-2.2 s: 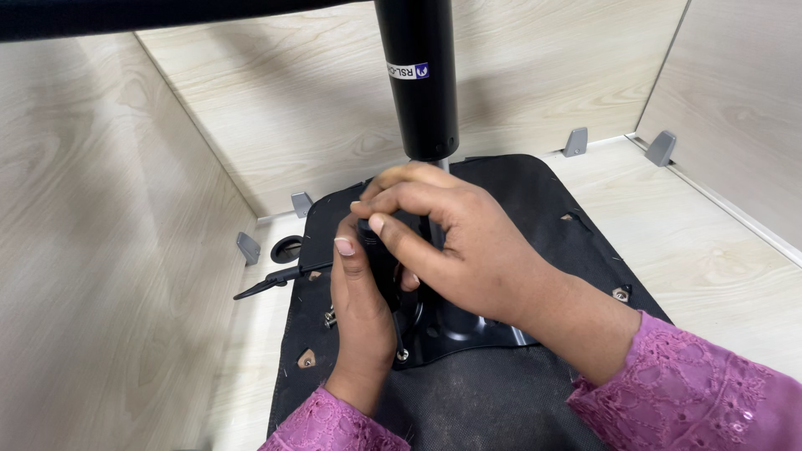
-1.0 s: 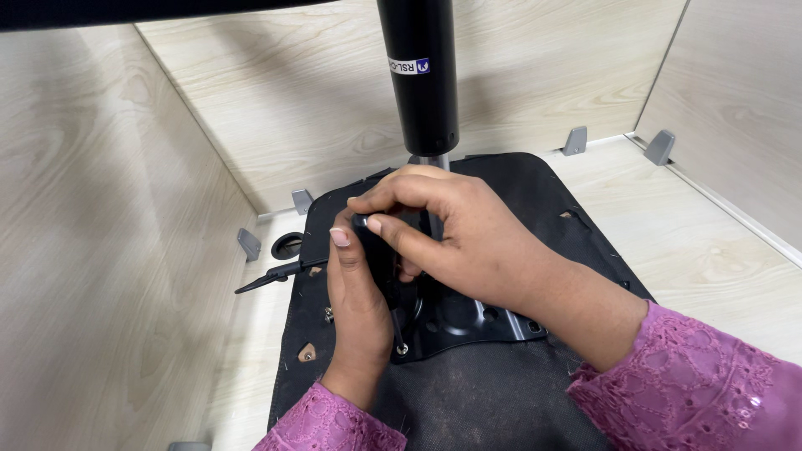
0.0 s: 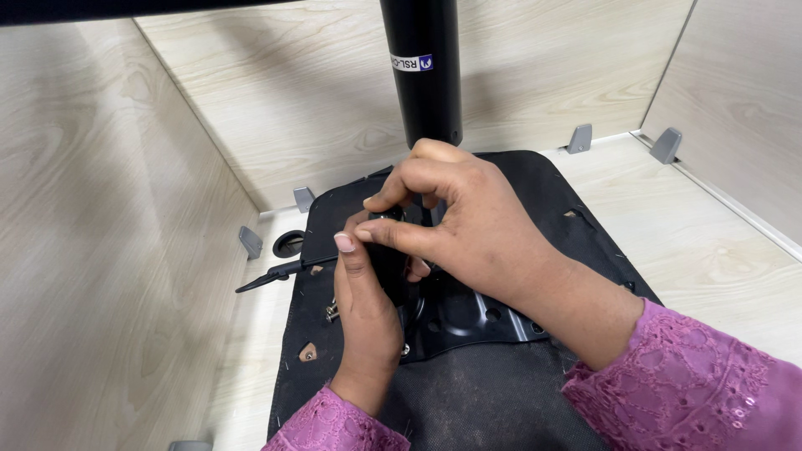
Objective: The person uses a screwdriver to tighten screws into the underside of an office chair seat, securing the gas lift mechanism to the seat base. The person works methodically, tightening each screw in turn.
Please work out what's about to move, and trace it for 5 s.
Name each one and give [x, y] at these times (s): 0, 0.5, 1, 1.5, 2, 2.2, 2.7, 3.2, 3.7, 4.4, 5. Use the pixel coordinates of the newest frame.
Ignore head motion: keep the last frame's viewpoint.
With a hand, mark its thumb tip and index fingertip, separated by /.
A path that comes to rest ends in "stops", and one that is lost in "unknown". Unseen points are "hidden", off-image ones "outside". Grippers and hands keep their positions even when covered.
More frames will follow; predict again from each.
left hand: [333, 234]/[403, 214] [314, 222]/[393, 249] [337, 230]/[411, 260] [456, 336]/[429, 318] [419, 338]/[411, 322] [419, 339]/[415, 325] [419, 340]/[415, 327] [417, 338]/[414, 320] [413, 340]/[408, 307] [412, 340]/[409, 305] [412, 338]/[400, 310]
right hand: [359, 231]/[373, 215] [372, 245]/[350, 219] [377, 227]/[369, 226] [382, 250]/[393, 221] [392, 230]/[392, 203] [387, 232]/[382, 210] [378, 242]/[383, 220] [380, 231]/[391, 205] [377, 231]/[387, 210] [382, 221]/[363, 199] [376, 232]/[365, 209]

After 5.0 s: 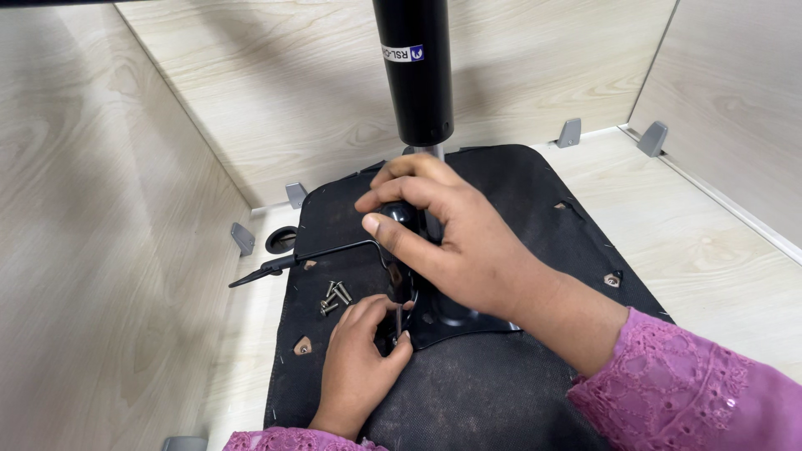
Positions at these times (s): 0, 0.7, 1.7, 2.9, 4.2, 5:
left hand: [407, 334]/[395, 307] [408, 334]/[406, 314] [407, 333]/[406, 316] [411, 324]/[399, 312] [396, 319]/[384, 304] [407, 326]/[392, 315]
right hand: [369, 228]/[357, 205] [368, 232]/[354, 197] [356, 234]/[357, 215] [357, 241]/[370, 219] [380, 230]/[348, 197] [362, 242]/[375, 218]

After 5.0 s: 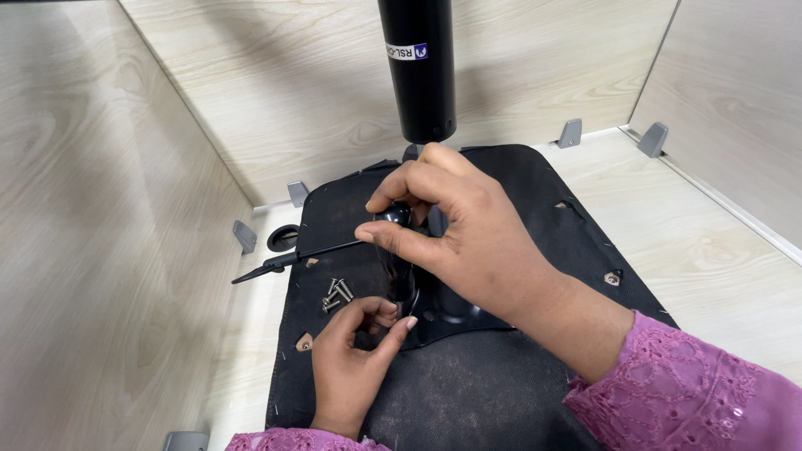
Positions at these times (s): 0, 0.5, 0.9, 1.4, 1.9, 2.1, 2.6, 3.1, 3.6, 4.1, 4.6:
black-handled screwdriver: [397, 268] [396, 264] [386, 264] [382, 266] [385, 261] [398, 264] [393, 268] [380, 259] [377, 272] [379, 264] [389, 265]
left hand: [409, 323]/[394, 312] [399, 316]/[393, 305] [401, 317]/[391, 308] [399, 316]/[385, 291] [399, 314]/[390, 299] [401, 316]/[398, 299] [399, 314]/[393, 304] [393, 313]/[394, 289] [401, 314]/[393, 306] [392, 312]/[389, 286] [403, 312]/[394, 307]
right hand: [365, 238]/[378, 214] [373, 230]/[376, 208] [360, 233]/[354, 206] [358, 238]/[351, 211] [373, 225]/[362, 200] [372, 233]/[380, 206] [362, 242]/[367, 204] [375, 238]/[357, 180] [364, 246]/[353, 218] [367, 231]/[346, 201] [367, 230]/[360, 208]

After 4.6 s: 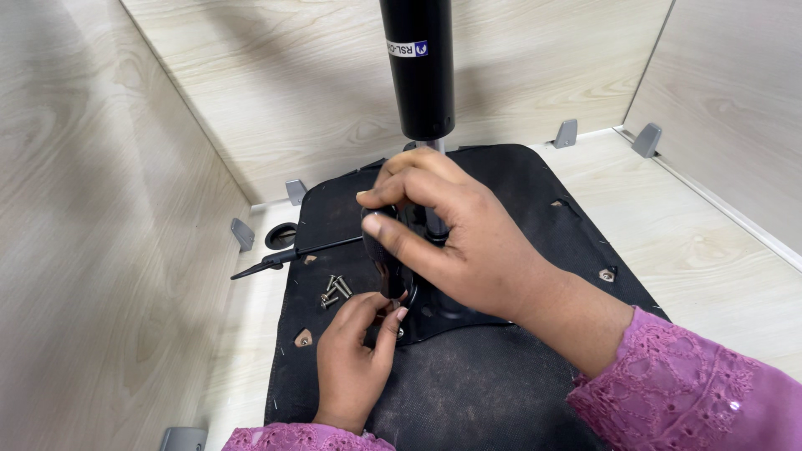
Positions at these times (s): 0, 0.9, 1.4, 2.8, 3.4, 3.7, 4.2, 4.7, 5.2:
left hand: [402, 310]/[392, 305] [400, 312]/[393, 300] [392, 315]/[379, 283] [398, 311]/[391, 301] [393, 312]/[391, 289] [395, 311]/[397, 293] [398, 317]/[397, 307] [393, 312]/[394, 296] [395, 313]/[391, 299]
right hand: [367, 227]/[361, 205] [361, 235]/[363, 208] [374, 224]/[351, 198] [363, 236]/[362, 211] [379, 228]/[345, 181] [370, 233]/[339, 183] [378, 219]/[370, 204] [384, 216]/[354, 183] [359, 244]/[357, 211]

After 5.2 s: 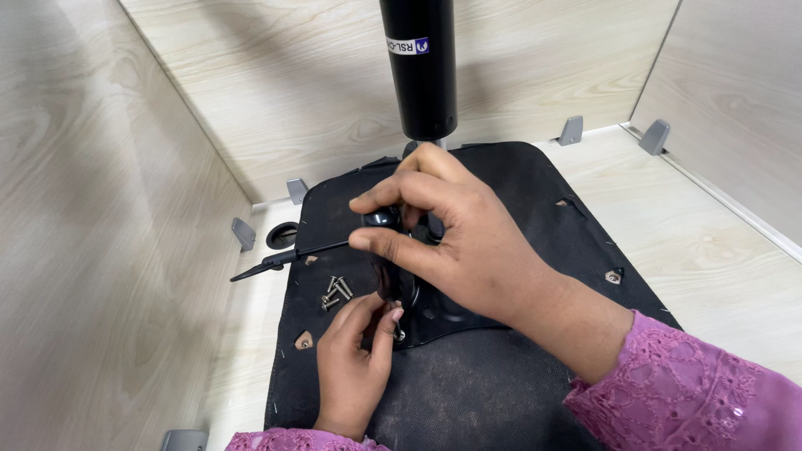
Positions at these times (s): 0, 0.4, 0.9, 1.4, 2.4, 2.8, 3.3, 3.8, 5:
left hand: [397, 314]/[393, 301] [417, 310]/[381, 277] [399, 305]/[378, 272] [394, 291]/[368, 261] [395, 280]/[378, 250] [402, 277]/[370, 245] [400, 280]/[373, 252] [412, 281]/[368, 246] [390, 271]/[354, 232]
right hand: [360, 246]/[358, 213] [355, 242]/[362, 221] [364, 232]/[364, 212] [367, 234]/[363, 208] [377, 227]/[339, 210] [365, 239]/[355, 212] [355, 254]/[355, 221] [357, 244]/[364, 219] [356, 235]/[365, 203]

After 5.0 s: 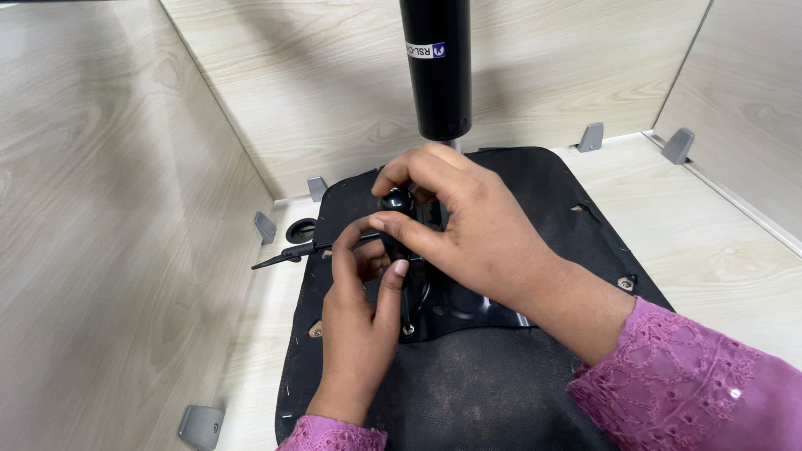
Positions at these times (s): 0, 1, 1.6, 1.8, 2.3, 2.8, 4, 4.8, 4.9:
black-handled screwdriver: [400, 251] [399, 257] [392, 261] [383, 257] [389, 256] [406, 255] [394, 252] stops
left hand: [403, 263]/[370, 225] [416, 269]/[379, 234] [415, 270]/[388, 242] [401, 266]/[367, 238] [405, 264]/[377, 237] [422, 272]/[383, 238] [407, 269]/[376, 238] stops
right hand: [373, 224]/[383, 195] [374, 225]/[373, 201] [365, 234]/[369, 214] [373, 232]/[353, 202] [371, 224]/[366, 201] [378, 225]/[381, 201] [385, 213]/[370, 188] [367, 218]/[368, 197] [369, 222]/[373, 201]

